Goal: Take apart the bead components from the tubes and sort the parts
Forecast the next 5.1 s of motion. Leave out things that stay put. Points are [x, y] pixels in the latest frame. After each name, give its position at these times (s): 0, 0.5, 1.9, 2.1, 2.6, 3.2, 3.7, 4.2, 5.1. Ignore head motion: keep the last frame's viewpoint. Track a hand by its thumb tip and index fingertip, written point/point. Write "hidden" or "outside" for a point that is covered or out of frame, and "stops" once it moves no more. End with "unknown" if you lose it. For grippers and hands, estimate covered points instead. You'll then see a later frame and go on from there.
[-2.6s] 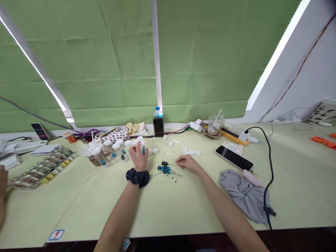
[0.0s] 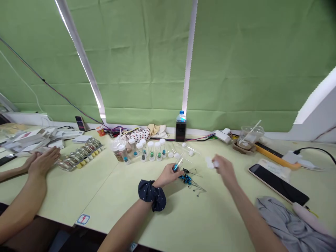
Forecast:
clear plastic tube: [178, 165] [180, 167] [186, 162] [183, 159] [192, 146] [196, 141] stops
clear plastic tube: [163, 148] [163, 148] [163, 148] [163, 148] [163, 148] [180, 156] [197, 164] [206, 179] [188, 172]
white tube cap: [216, 164] [203, 174] hidden hidden hidden hidden hidden hidden hidden
white tube cap: [162, 141] [162, 141] [162, 141] [162, 141] [162, 141] [182, 152] [203, 163] [212, 174] [243, 158]
blue bead component on metal pin: [176, 167] [176, 170] [190, 166] [193, 173] [192, 173] hidden hidden hidden hidden
teal bead component on metal pin: [164, 152] [164, 152] [164, 152] [164, 152] [164, 152] hidden hidden [200, 180] [185, 175]
left hand: [183, 173]/[176, 175] [182, 172]/[177, 169] [178, 154]/[177, 161] [171, 152]/[170, 157] [189, 151]/[186, 147] [170, 145]/[167, 136] [194, 165]/[200, 152] [211, 181]/[202, 184] [184, 178]/[184, 189]
right hand: [213, 159]/[211, 161] [200, 171]/[202, 172] [201, 172]/[198, 172] [202, 172]/[199, 173] [204, 175]/[197, 174] [207, 176]/[199, 172] [201, 170]/[202, 160] [214, 167]/[219, 175] [251, 152]/[247, 158]

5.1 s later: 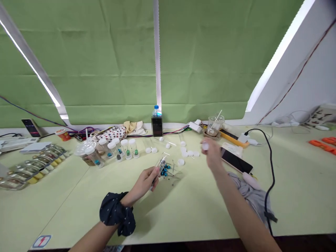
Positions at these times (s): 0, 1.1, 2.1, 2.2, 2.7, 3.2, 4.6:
clear plastic tube: [160, 167] [159, 162] [154, 161] [151, 158] [146, 149] hidden hidden
clear plastic tube: [134, 148] [134, 148] [134, 148] [134, 148] [134, 148] [131, 148] [179, 171]
white tube cap: [132, 141] [132, 141] [132, 141] [132, 141] [132, 141] [130, 144] [185, 165]
teal bead component on metal pin: [159, 170] [158, 162] [163, 163] [165, 161] [165, 165] [165, 165] hidden
left hand: [155, 173]/[156, 184] [162, 165]/[159, 158] [157, 164]/[156, 158] [153, 161]/[153, 154] [148, 152]/[150, 146] [143, 150]/[140, 141] [182, 174]/[175, 182]
right hand: [210, 141]/[208, 146] [174, 164]/[172, 161] [174, 165]/[171, 165] [177, 164]/[174, 165] [176, 165]/[177, 167] [177, 164]/[177, 165] [186, 162]/[186, 170]

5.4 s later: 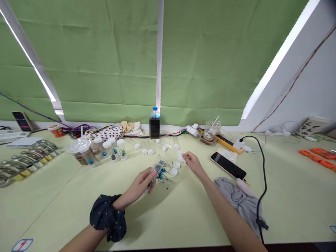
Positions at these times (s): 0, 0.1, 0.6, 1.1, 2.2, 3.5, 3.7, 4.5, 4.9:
clear plastic tube: [156, 172] [150, 167] [151, 167] [152, 166] [135, 149] [132, 161] stops
clear plastic tube: [122, 150] [122, 150] [122, 150] [122, 150] [122, 150] [159, 164] [164, 173] [156, 174] [159, 173]
white tube cap: [120, 142] [120, 142] [120, 142] [120, 142] [120, 142] [164, 160] [171, 170] [185, 160] hidden
green bead component on metal pin: [154, 175] [154, 174] [155, 170] [155, 166] [161, 163] hidden hidden hidden hidden
green bead component on metal pin: [123, 153] [123, 153] [123, 153] [123, 153] [123, 153] hidden hidden [153, 180] [155, 175]
left hand: [155, 173]/[156, 181] [152, 169]/[153, 174] [155, 168]/[153, 160] [156, 162]/[153, 165] [140, 150]/[144, 141] [159, 168]/[160, 157] [166, 178]/[162, 171] [162, 172]/[163, 175] [162, 179]/[162, 171]
right hand: [184, 154]/[185, 158] [179, 161]/[182, 162] [176, 165]/[175, 160] [165, 172]/[161, 169] [174, 164]/[172, 162] [176, 160]/[173, 157] [169, 162]/[171, 170] [187, 151]/[186, 156] [168, 173]/[163, 174]

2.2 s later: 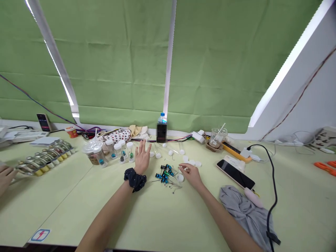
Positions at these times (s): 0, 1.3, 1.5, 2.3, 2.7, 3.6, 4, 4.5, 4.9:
clear plastic tube: [144, 151] [142, 162] stops
clear plastic tube: [131, 152] [167, 167] [171, 176] [164, 176] [167, 175] [155, 166] [143, 148] hidden hidden
white tube cap: [130, 145] [171, 163] [178, 174] [192, 164] hidden hidden hidden hidden hidden
green bead component on metal pin: [131, 155] hidden hidden [160, 182] [163, 178] [168, 171] [168, 175] stops
left hand: [148, 152]/[152, 144] [166, 171]/[168, 160] [172, 181]/[169, 174] [170, 174]/[170, 177] [169, 182]/[169, 174] [155, 166]/[162, 166] [144, 150]/[148, 144] [137, 146]/[132, 135] [127, 150]/[122, 142]
right hand: [180, 168]/[179, 167] [183, 164]/[180, 161] [176, 166]/[178, 174] [194, 155]/[193, 160] [175, 176]/[170, 177] [180, 169]/[180, 175] [178, 174]/[178, 177] [190, 166]/[186, 165] [193, 164]/[188, 163]

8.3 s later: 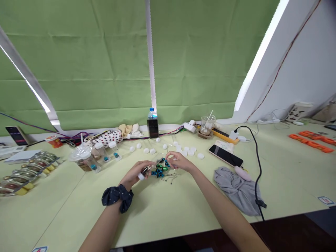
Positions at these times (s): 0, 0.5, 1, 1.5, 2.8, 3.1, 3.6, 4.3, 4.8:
clear plastic tube: [146, 171] [150, 170] [148, 162] [148, 163] [130, 140] hidden hidden hidden hidden
clear plastic tube: [115, 151] [115, 151] [115, 151] [115, 151] [115, 151] [115, 151] [113, 149] [166, 168] [169, 170]
white tube cap: [112, 144] [112, 144] [112, 144] [112, 144] [112, 144] [112, 144] [111, 144] [172, 165] [173, 163]
black bead component on metal pin: [144, 172] [148, 171] [152, 163] [152, 164] [146, 162] stops
blue bead component on metal pin: [116, 155] [116, 155] [116, 155] [116, 155] [116, 155] [116, 155] hidden hidden [166, 173]
left hand: [153, 162]/[155, 166] [152, 164]/[153, 167] [146, 157]/[144, 160] [147, 157]/[145, 161] [139, 142]/[137, 140] [141, 143]/[138, 138] [121, 150]/[110, 147] [167, 173]/[165, 169] [176, 172]/[171, 177]
right hand: [168, 159]/[166, 160] [163, 169]/[159, 167] [168, 164]/[165, 165] [165, 168]/[165, 169] [184, 151]/[180, 151] [183, 155]/[181, 155] [183, 156]/[180, 155] [169, 157]/[165, 160] [172, 159]/[170, 163]

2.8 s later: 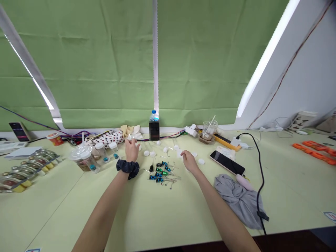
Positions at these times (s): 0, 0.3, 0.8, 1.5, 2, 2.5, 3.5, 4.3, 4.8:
clear plastic tube: [115, 152] [115, 152] [113, 151] [166, 173] [169, 175] [152, 182] [155, 175] [146, 168] [129, 143]
white tube cap: [113, 145] [113, 145] [112, 145] [172, 170] [174, 168] [197, 148] hidden hidden hidden
blue bead component on metal pin: [116, 156] [116, 156] hidden hidden [166, 178] [151, 185] [152, 176] [161, 173] [166, 170]
left hand: [140, 144]/[138, 142] [141, 145]/[139, 140] [121, 151]/[110, 147] [167, 177]/[165, 173] [176, 178]/[171, 183] [157, 186]/[156, 189] [158, 169]/[157, 169] [145, 171]/[145, 165] [130, 144]/[131, 139]
right hand: [185, 156]/[181, 156] [184, 160]/[181, 159] [184, 160]/[180, 160] [170, 161]/[165, 164] [173, 163]/[170, 168] [199, 140]/[192, 145] [165, 174]/[161, 174] [167, 170]/[171, 173] [172, 169]/[172, 168]

